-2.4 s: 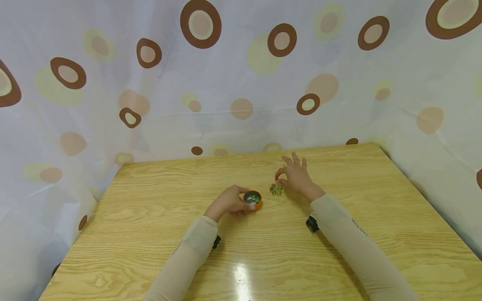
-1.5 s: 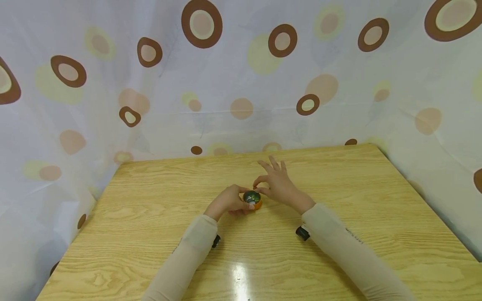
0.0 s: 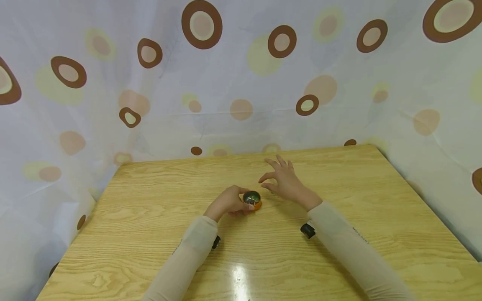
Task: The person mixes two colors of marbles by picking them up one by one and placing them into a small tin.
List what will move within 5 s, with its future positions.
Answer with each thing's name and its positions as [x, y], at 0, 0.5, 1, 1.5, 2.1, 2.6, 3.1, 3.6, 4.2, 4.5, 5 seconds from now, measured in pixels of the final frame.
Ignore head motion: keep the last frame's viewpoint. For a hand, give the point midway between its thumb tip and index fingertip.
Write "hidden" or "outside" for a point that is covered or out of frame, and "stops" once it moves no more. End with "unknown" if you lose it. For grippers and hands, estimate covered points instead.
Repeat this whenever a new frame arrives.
green glass marble: hidden hidden [281, 188] [281, 187] [282, 187] [277, 182] [266, 181] [255, 192] [254, 195] hidden hidden
right hand: [265, 184] [275, 180] [284, 184] [284, 186] [285, 186] [282, 182] [271, 181] [261, 192] [261, 193] [265, 186] [273, 181]

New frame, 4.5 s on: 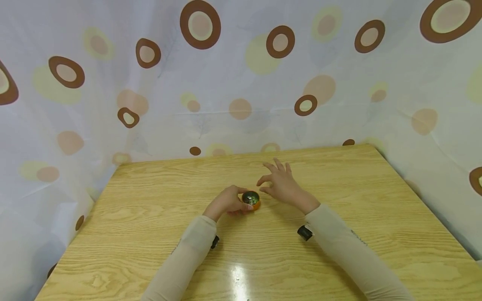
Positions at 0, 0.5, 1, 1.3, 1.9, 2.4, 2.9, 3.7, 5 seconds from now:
green glass marble: hidden hidden [276, 193] [276, 193] [278, 192] [278, 193] [278, 192] [263, 186] hidden
right hand: [264, 187] [272, 181] [279, 184] [282, 190] [282, 191] [281, 193] [281, 192] [267, 187] [268, 182]

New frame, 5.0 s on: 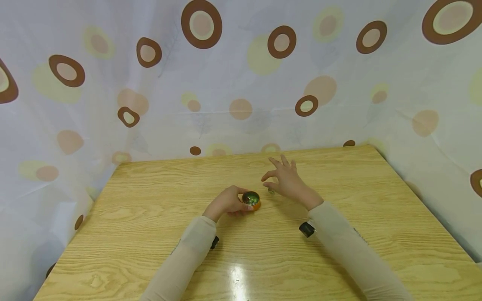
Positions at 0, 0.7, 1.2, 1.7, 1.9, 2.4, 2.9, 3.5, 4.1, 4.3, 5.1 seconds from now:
green glass marble: hidden hidden [275, 189] [275, 189] [276, 189] [277, 190] [278, 188] [267, 185] [256, 193] [255, 194] hidden
right hand: [268, 183] [279, 183] [280, 188] [280, 188] [281, 188] [281, 189] [282, 187] [271, 186] [261, 194] [260, 194] [267, 183]

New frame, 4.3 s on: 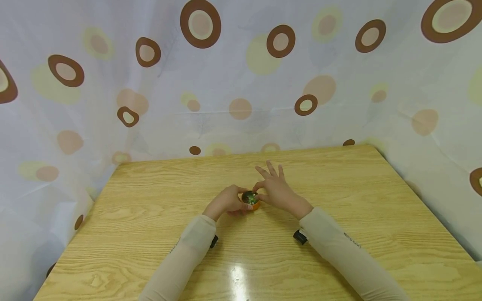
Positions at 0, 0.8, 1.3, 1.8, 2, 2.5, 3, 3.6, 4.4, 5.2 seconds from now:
green glass marble: hidden hidden hidden [271, 192] [271, 192] [271, 194] [271, 193] [266, 189] [255, 191] hidden
right hand: [260, 194] [267, 182] [273, 185] [278, 190] [277, 191] [276, 193] [275, 192] [271, 190] [261, 191] [266, 183]

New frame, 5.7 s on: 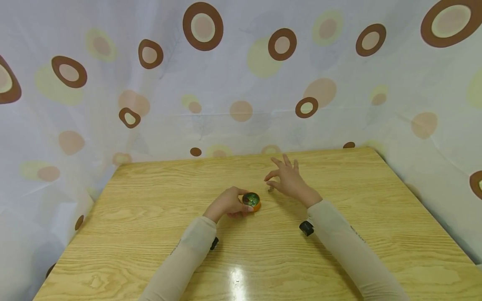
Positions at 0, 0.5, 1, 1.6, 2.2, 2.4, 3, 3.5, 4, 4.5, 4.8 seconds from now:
green glass marble: [270, 190] [270, 190] [268, 189] [268, 191] [267, 190] [264, 190] [255, 192] hidden hidden hidden hidden

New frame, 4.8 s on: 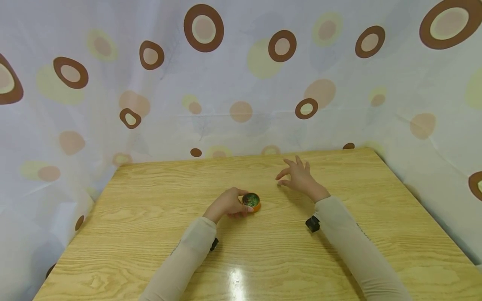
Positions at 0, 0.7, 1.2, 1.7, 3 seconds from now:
green glass marble: [279, 185] [280, 184] [280, 184] [279, 182] [253, 194]
right hand: [282, 180] [284, 184] [285, 184] [283, 182] [257, 193]

